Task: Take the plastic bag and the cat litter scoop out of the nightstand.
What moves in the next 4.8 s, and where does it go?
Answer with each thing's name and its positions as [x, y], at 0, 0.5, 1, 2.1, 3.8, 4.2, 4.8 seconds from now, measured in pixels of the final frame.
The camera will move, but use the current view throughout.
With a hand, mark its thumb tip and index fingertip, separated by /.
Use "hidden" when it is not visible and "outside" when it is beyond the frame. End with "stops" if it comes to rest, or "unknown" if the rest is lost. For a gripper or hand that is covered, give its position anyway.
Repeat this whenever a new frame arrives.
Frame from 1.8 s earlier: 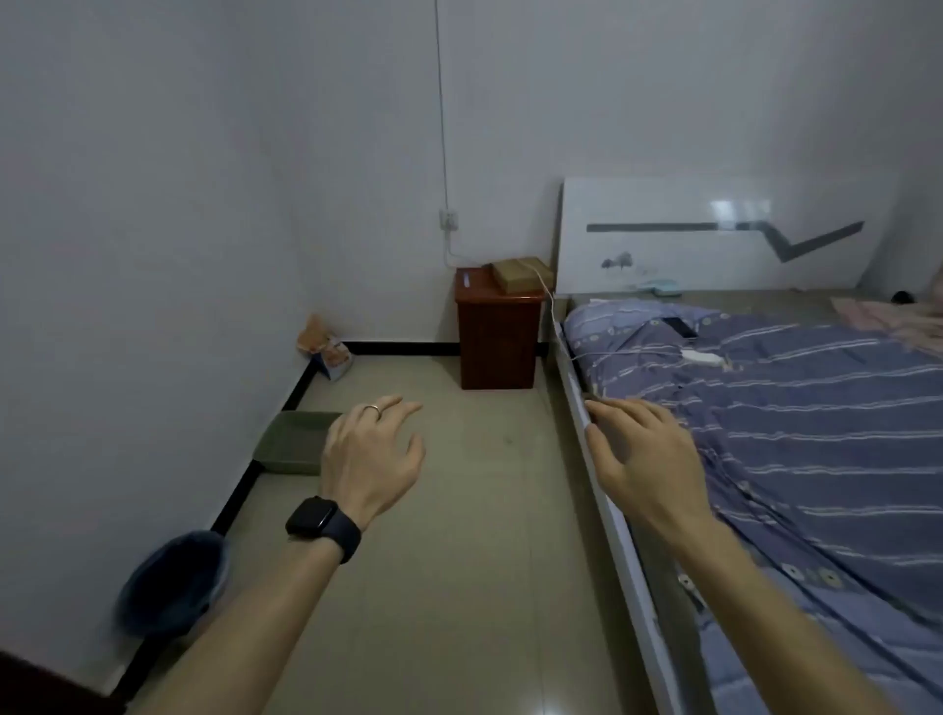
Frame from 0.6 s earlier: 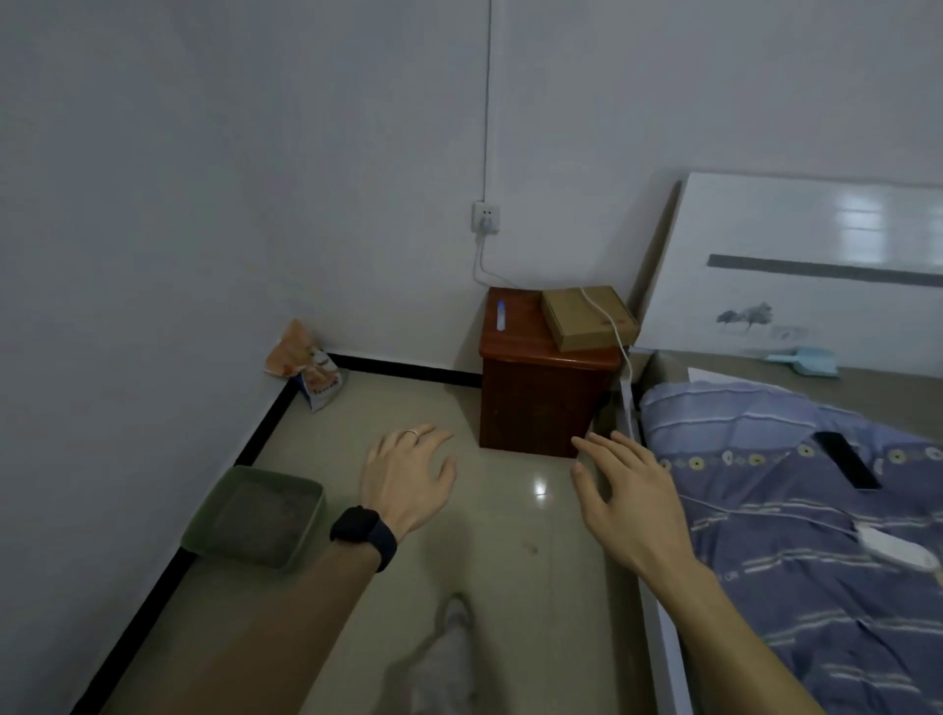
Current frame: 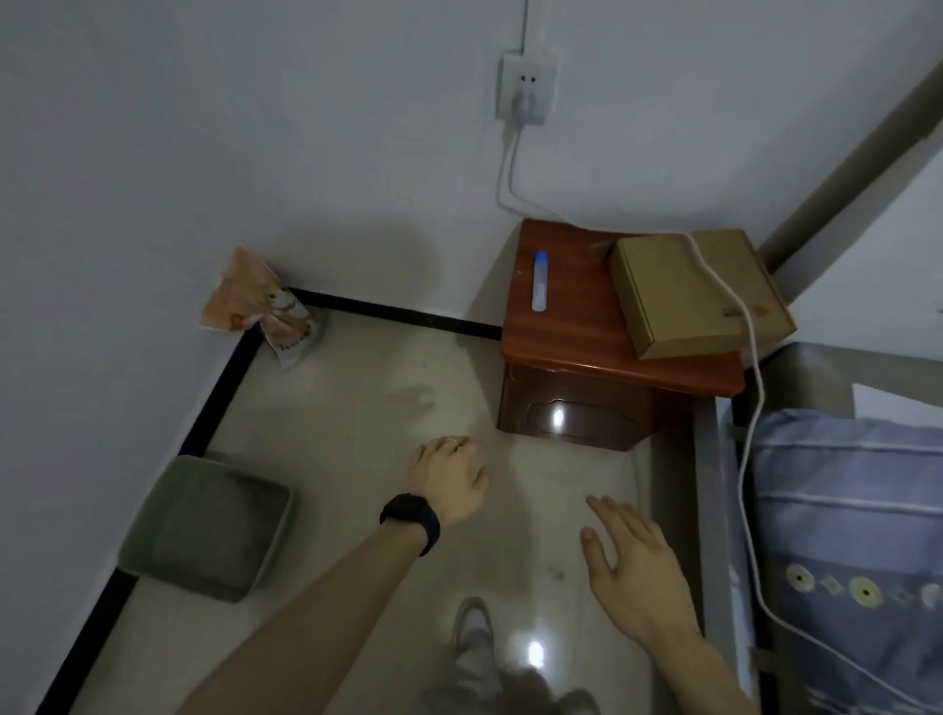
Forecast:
red-brown wooden nightstand door: [575, 417] [575, 417] [599, 418] [591, 476] [669, 469] stops
clear plastic bag with red print: hidden hidden hidden hidden [561, 394] [560, 389] [526, 420]
left hand: [485, 465]/[482, 438] [517, 400]/[497, 380] [530, 393]/[504, 382] [565, 436]/[582, 397] [542, 439]/[538, 412] [547, 401]/[540, 396] [506, 436]/[503, 442]
right hand: [586, 530]/[592, 493] [554, 427]/[563, 397] [553, 404]/[565, 386] [582, 490]/[630, 458] [556, 454]/[552, 443] [560, 416]/[564, 406] [547, 405]/[556, 396]

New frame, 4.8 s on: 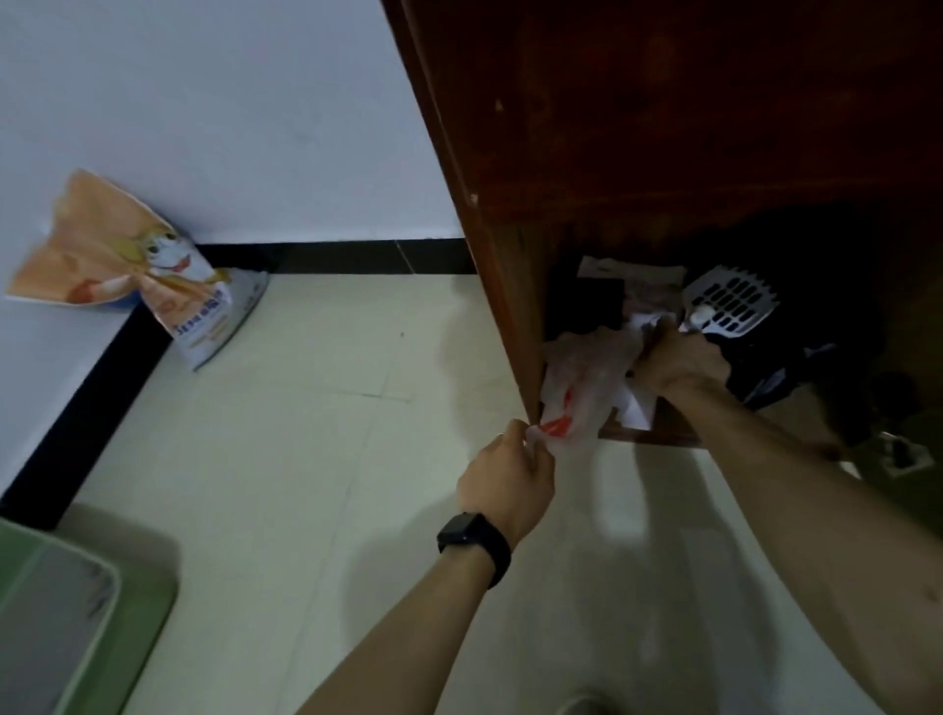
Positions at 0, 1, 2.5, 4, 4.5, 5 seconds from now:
red-brown wooden nightstand door: [914, 501] [914, 501] [914, 501] outside outside hidden
clear plastic bag with red print: [584, 383] outside hidden hidden outside outside
white slotted litter scoop: [719, 308] outside hidden hidden outside outside
left hand: [540, 434]/[534, 451] outside unknown
right hand: [643, 354]/[661, 333] outside unknown

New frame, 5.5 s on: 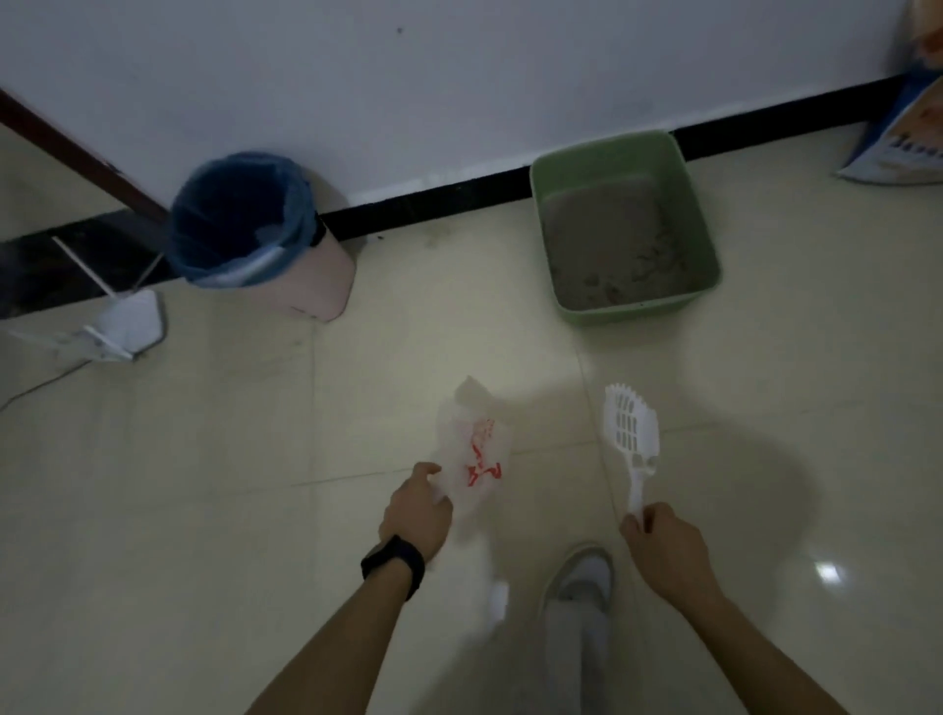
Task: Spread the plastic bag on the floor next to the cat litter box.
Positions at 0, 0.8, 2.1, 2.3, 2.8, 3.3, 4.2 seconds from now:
clear plastic bag with red print: [473, 447] [201, 104] [386, 237] [368, 256] [365, 283] [395, 226] [404, 212]
white slotted litter scoop: [634, 439] [335, 23] [436, 218] [407, 226] [366, 226] stops
left hand: [441, 494]/[436, 469] [255, 251]/[253, 235] [382, 302]/[382, 284] [370, 322]/[371, 304] [371, 346]/[367, 331] [367, 232]/[369, 222] [369, 228]/[369, 218]
right hand: [627, 520]/[642, 535] [415, 251]/[431, 261] [476, 269]/[486, 266] [465, 248]/[467, 243] [405, 257]/[417, 250] [413, 218]/[424, 235] [462, 223]/[459, 223]

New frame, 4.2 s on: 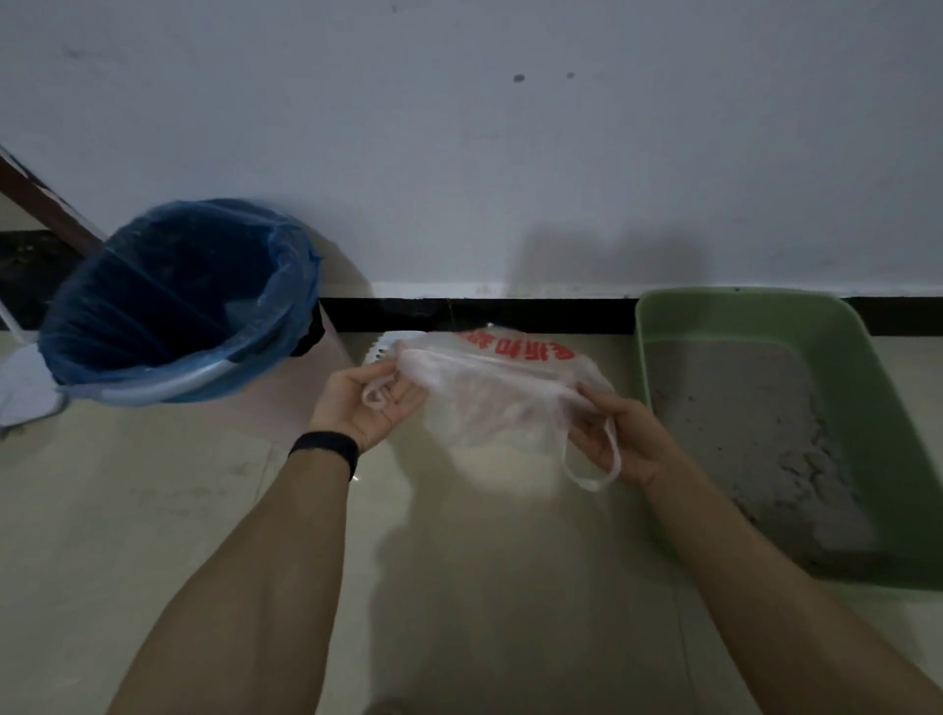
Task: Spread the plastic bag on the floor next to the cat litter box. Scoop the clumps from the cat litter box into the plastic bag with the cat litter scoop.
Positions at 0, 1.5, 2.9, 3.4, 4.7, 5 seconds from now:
clear plastic bag with red print: [494, 391] [502, 460] [481, 460] [455, 452] [477, 463] [477, 463]
white slotted litter scoop: [395, 348] [395, 348] [395, 348] [418, 351] [780, 469] [806, 420]
left hand: [413, 371]/[417, 349] [500, 505]/[490, 428] [452, 482]/[471, 427] [453, 444]/[436, 392] [660, 436]/[640, 383] [671, 433]/[660, 376]
right hand: [572, 404]/[555, 390] [543, 491]/[544, 426] [489, 414]/[500, 413] [471, 385]/[473, 354] [811, 498]/[803, 516] [827, 470]/[828, 498]

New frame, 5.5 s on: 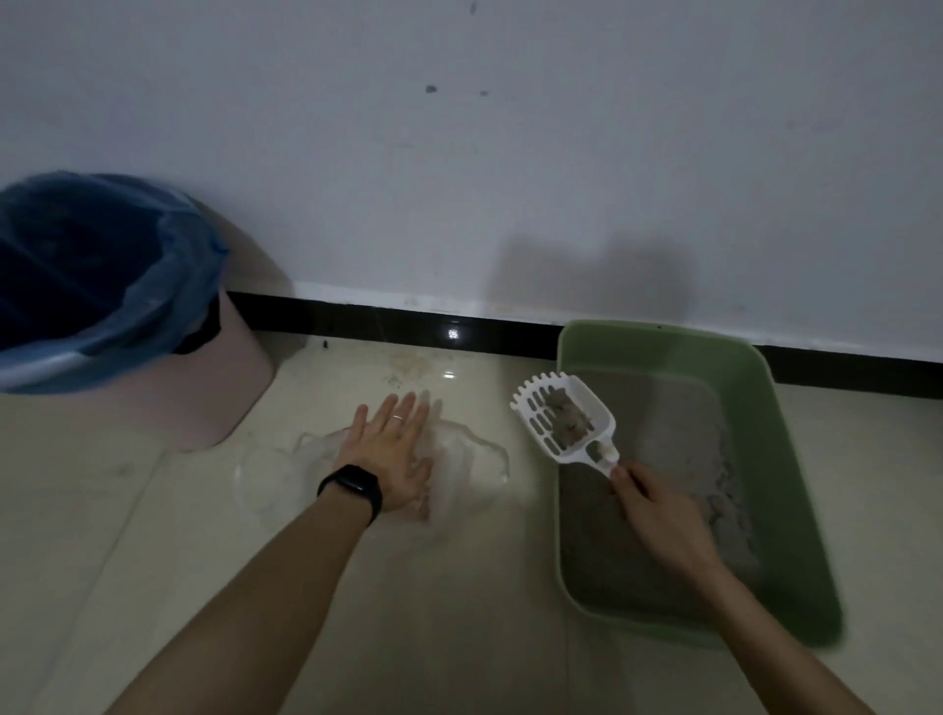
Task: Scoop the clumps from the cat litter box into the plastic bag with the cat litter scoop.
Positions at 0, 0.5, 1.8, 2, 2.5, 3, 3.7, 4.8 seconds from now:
white slotted litter scoop: [572, 426] [400, 462] [743, 502] [808, 573] [766, 545] [710, 416] [696, 468] [454, 452]
left hand: [431, 452]/[424, 395] [287, 483]/[312, 411] [553, 434]/[543, 378] [585, 454]/[571, 400] [591, 472]/[572, 404] [588, 484]/[588, 405] [577, 479]/[567, 406] [345, 487]/[337, 413]
right hand: [615, 468]/[611, 492] [458, 479]/[473, 497] [792, 531]/[792, 547] [865, 581]/[872, 587] [802, 574]/[812, 587] [709, 455]/[696, 471] [714, 523]/[701, 546] [514, 484]/[512, 506]

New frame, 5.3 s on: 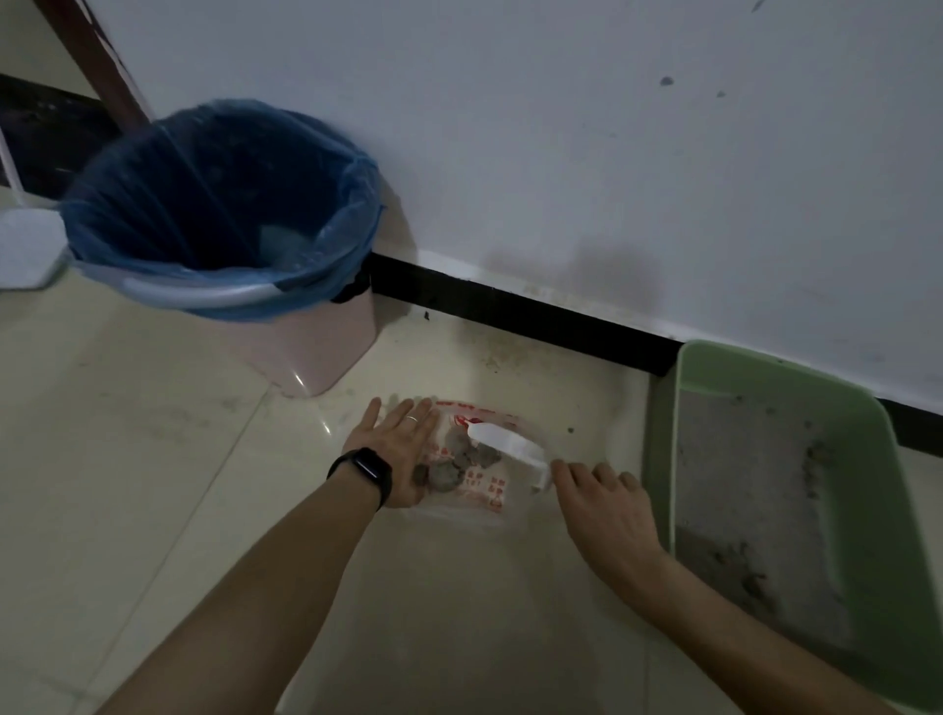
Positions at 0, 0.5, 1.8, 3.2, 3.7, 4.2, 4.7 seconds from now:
white slotted litter scoop: [511, 447] [620, 430] [742, 512] [612, 446] [512, 452] [659, 419] [850, 627]
left hand: [427, 474]/[435, 402] [487, 457]/[478, 382] [698, 492]/[689, 424] [463, 455]/[462, 394] [419, 485]/[424, 404] [486, 452]/[482, 379] [686, 485]/[683, 427]
right hand: [579, 510]/[573, 488] [669, 477]/[660, 478] [786, 558]/[774, 569] [670, 489]/[660, 498] [606, 492]/[583, 470] [702, 480]/[689, 476] [912, 634]/outside

